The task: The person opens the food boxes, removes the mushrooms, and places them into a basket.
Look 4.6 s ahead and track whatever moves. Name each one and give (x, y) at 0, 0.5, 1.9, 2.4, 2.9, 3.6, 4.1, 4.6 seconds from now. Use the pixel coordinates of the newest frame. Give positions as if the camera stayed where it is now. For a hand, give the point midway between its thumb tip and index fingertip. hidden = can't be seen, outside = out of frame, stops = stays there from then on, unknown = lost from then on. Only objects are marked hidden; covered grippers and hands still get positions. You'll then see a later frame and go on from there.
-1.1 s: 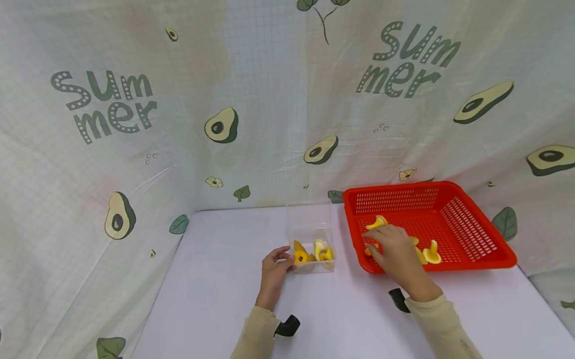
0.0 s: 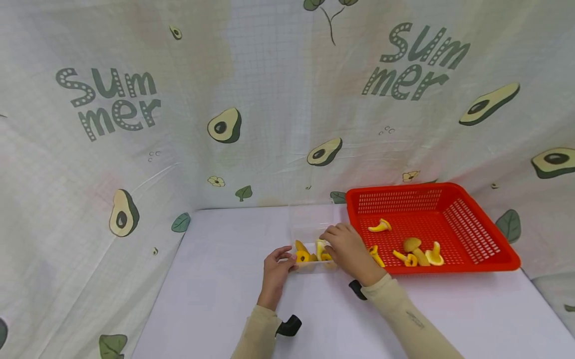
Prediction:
pale yellow chanterelle mushroom: (321, 247) (320, 249) (319, 251) (318, 250) (328, 247) (355, 238) (371, 234) (395, 242)
right hand: (325, 248) (322, 249) (319, 250) (317, 248) (331, 246) (360, 238) (380, 235) (403, 231)

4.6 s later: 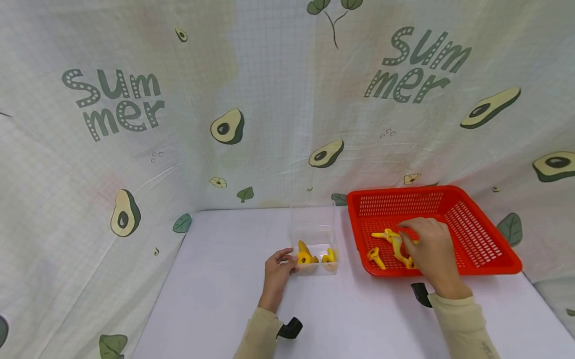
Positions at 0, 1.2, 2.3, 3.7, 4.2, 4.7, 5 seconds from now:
pale yellow chanterelle mushroom: (396, 244) (387, 256) stops
yellow chanterelle with white gills: (304, 258) (304, 258) (302, 257) (315, 240) (345, 235) (368, 235) (389, 230)
right hand: (405, 234) (330, 252) (302, 261) (323, 250) (354, 247) (380, 248) (403, 242)

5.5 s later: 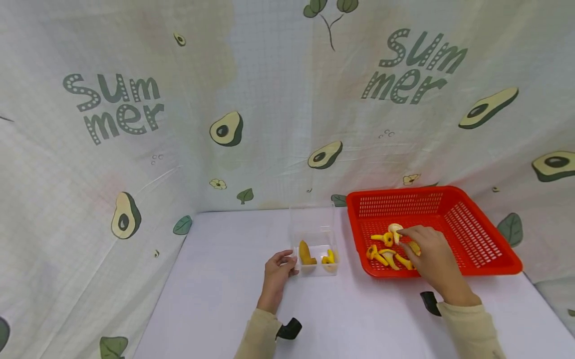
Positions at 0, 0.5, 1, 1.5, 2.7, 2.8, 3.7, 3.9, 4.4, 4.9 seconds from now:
slender yellow chanterelle mushroom: (328, 258) (328, 258) (328, 258) hidden (323, 259) (322, 258) (335, 242) (343, 240) (362, 243) (389, 241)
right hand: (404, 244) (371, 250) (333, 256) (321, 261) (324, 262) (323, 262) (344, 252) (351, 252) (372, 256) (401, 254)

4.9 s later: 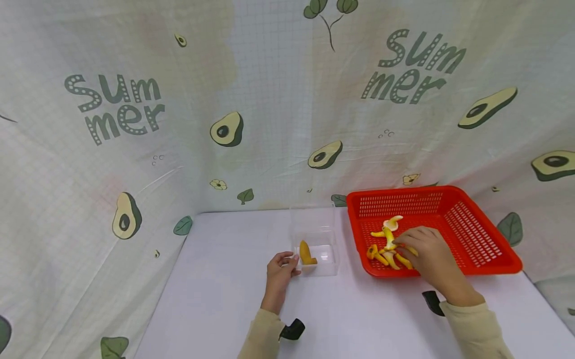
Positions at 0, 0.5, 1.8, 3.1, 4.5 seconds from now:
slender yellow chanterelle mushroom: (389, 240) (408, 236) (401, 223) stops
right hand: (401, 253) (419, 248) (364, 257) (312, 264) (311, 261)

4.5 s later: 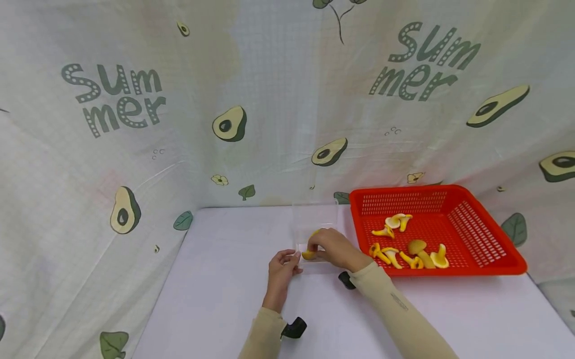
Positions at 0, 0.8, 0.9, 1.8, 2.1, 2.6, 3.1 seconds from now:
large tan mushroom: (312, 246) (359, 232) (365, 232) (423, 239) (429, 240) (435, 238) (436, 242)
right hand: (313, 259) (360, 245) (366, 246) (427, 254) (436, 255) stops

